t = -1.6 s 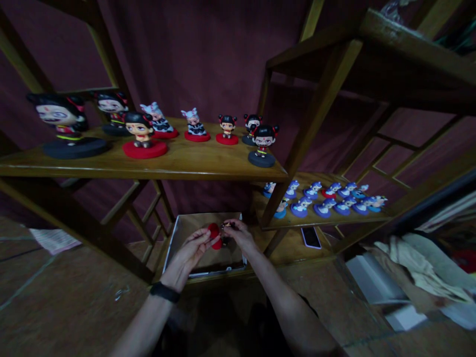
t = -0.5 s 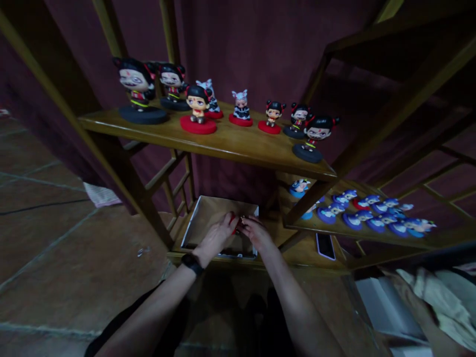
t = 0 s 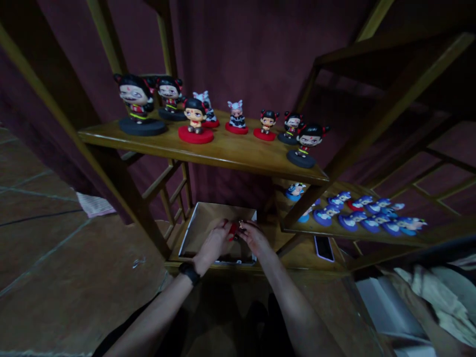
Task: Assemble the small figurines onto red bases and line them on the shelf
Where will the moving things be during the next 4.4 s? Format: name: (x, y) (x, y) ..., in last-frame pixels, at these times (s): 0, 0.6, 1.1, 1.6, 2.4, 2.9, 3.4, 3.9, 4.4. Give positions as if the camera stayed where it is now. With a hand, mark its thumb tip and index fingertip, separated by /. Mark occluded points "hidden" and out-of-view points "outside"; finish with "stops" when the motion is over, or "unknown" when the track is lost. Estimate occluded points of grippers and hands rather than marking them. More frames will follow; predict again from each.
round red base: (234, 228) (225, 219) (211, 234) (209, 275) (222, 294) (227, 287) (227, 279) (228, 276) (230, 272)
small black-haired figurine: (242, 226) (242, 222) (244, 240) (266, 273) (268, 293) (255, 281) (248, 271) (257, 269) (260, 274)
left hand: (233, 235)/(236, 226) (223, 221)/(223, 219) (210, 236)/(207, 236) (206, 281)/(205, 273) (222, 298)/(222, 288) (227, 291)/(226, 285) (225, 280)/(227, 274) (223, 277)/(223, 277) (224, 273)/(229, 269)
right hand: (242, 224)/(244, 222) (246, 221)/(248, 219) (244, 239)/(246, 236) (262, 275)/(262, 270) (265, 296)/(265, 288) (254, 285)/(255, 278) (246, 275)/(246, 269) (254, 274)/(254, 267) (257, 277)/(255, 269)

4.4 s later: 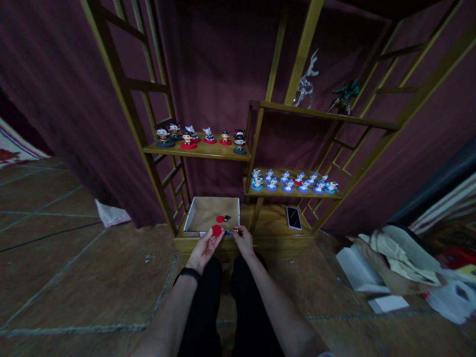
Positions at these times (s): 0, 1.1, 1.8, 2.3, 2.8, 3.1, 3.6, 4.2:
round red base: (216, 230) (224, 233) (226, 232) stops
left hand: (213, 230)/(216, 228) (222, 236)/(222, 232) (224, 234)/(224, 232) (226, 235)/(224, 234) (226, 236)/(225, 235) (229, 238)/(227, 235) stops

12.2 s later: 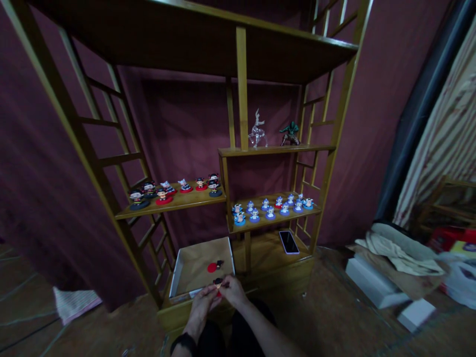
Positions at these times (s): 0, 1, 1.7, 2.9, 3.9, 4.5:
round red base: (219, 294) (219, 292) (219, 290) (217, 285) stops

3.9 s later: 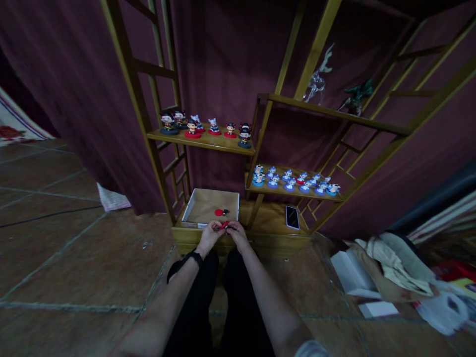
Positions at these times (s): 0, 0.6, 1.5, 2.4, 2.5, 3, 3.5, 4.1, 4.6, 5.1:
round red base: (225, 225) (224, 226) (226, 225) (230, 227) (230, 226) (222, 228) (217, 231) (221, 234) stops
left hand: (226, 231)/(221, 228) (224, 228)/(222, 226) (225, 233)/(230, 227) (220, 238)/(231, 228) (221, 238)/(231, 228) (219, 234)/(225, 228) stops

